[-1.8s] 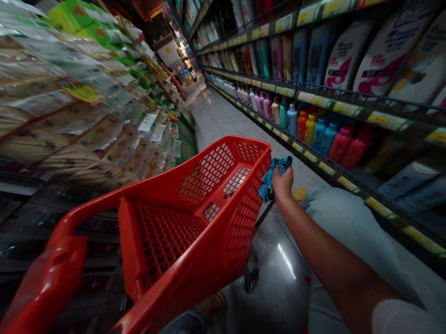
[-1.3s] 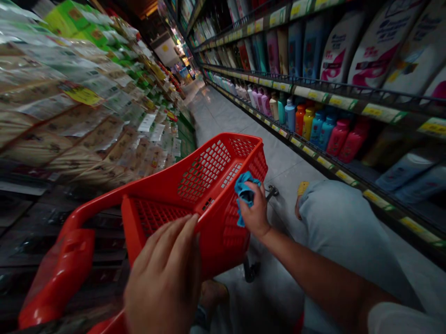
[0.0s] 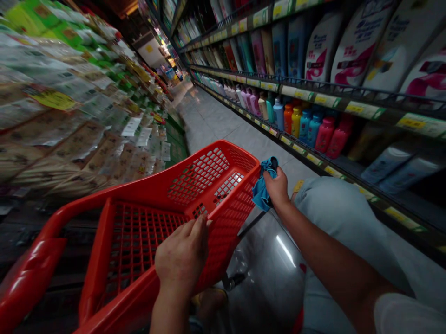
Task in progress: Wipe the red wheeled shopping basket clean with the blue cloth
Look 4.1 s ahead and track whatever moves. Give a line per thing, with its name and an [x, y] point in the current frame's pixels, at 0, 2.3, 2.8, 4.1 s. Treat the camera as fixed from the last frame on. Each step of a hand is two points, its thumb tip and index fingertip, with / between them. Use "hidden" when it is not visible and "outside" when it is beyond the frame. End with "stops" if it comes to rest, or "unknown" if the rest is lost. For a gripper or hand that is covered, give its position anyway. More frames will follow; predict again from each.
red wheeled shopping basket: [167, 218] [182, 235] [175, 233] [176, 233]
blue cloth: [263, 186] hidden [275, 228] [261, 264]
left hand: [206, 223]/[204, 218] [259, 285]/[254, 296] [237, 318]/[234, 333] [247, 264]/[244, 291]

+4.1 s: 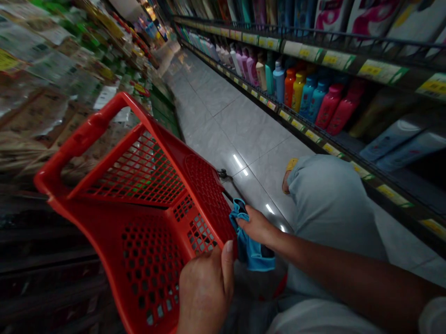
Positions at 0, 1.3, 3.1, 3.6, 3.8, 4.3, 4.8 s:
red wheeled shopping basket: [153, 218] [138, 212] hidden hidden hidden [133, 243] [147, 252]
blue cloth: [248, 241] [216, 216] [186, 162] [175, 143] [191, 155] [145, 135] [193, 214]
left hand: [231, 247]/[229, 269] [190, 198]/[185, 220] unknown
right hand: [234, 217]/[235, 217] [208, 202]/[207, 199] [187, 169]/[183, 162] [173, 140]/[171, 134] [179, 141]/[178, 142] [157, 152]/[147, 149] [196, 211]/[191, 218]

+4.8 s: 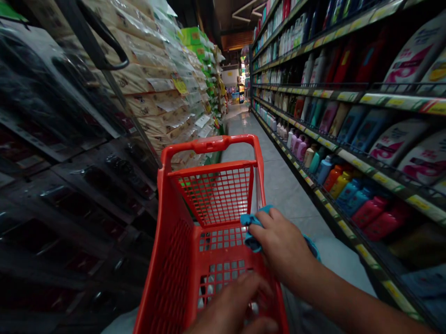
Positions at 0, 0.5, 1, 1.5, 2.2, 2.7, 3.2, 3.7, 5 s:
red wheeled shopping basket: [213, 237] [231, 233] [219, 228] [213, 229] [213, 235] [213, 222] [207, 224] [206, 230] [205, 229]
blue cloth: [255, 228] [265, 197] [231, 161] [194, 176] [219, 196] [231, 182] [234, 216] [236, 221] [240, 220]
left hand: [265, 316]/[267, 304] [185, 252]/[185, 265] [182, 222]/[185, 237] [174, 224]/[182, 242] [174, 228]/[181, 245] [173, 227]/[180, 244] [169, 227]/[178, 244] [167, 230]/[177, 245] [169, 234]/[181, 249]
right hand: [259, 227]/[251, 230] [273, 200]/[263, 202] [236, 166]/[232, 165] [192, 185]/[185, 182] [225, 201]/[217, 193] [230, 182]/[236, 172] [238, 218]/[238, 208] [240, 219]/[238, 219] [242, 222]/[240, 219]

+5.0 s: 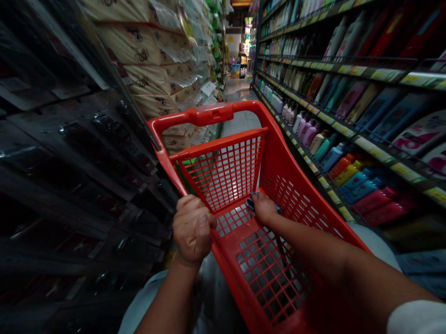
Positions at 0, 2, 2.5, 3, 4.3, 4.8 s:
red wheeled shopping basket: [244, 213] [265, 220] [267, 228] [267, 227] [288, 231] [289, 209]
blue cloth: [252, 203] [274, 243] [291, 265] [313, 295] outside [322, 290]
left hand: [202, 219]/[212, 236] [278, 280]/[279, 320] [268, 284]/[275, 309] [268, 286]/[274, 309] [293, 284]/[277, 310] [350, 313]/[320, 306]
right hand: [255, 206]/[252, 203] [282, 258]/[275, 246] unknown

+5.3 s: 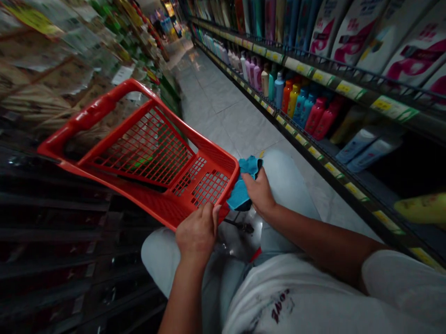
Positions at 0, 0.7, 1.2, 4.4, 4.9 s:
red wheeled shopping basket: [160, 167] [172, 173] [179, 171] [161, 170] [164, 169]
blue cloth: [249, 208] [248, 208] [241, 215] [215, 166] [215, 164]
left hand: [218, 208]/[211, 211] [210, 235]/[204, 250] [226, 214]/[225, 198] [199, 220]/[201, 195] unknown

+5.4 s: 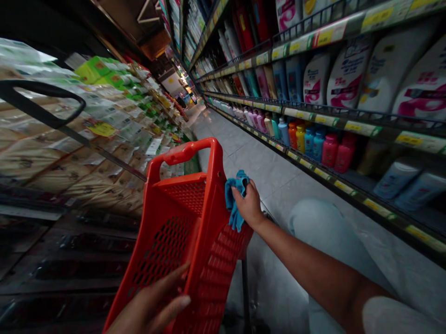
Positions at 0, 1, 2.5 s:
red wheeled shopping basket: [192, 237] [183, 232] [164, 263]
blue cloth: [236, 199] [250, 212] [213, 201]
left hand: [184, 297]/[189, 269] [198, 243]/[200, 238] [162, 305]/[185, 307]
right hand: [235, 189]/[234, 185] [251, 198]/[248, 197] [195, 198]/[199, 192]

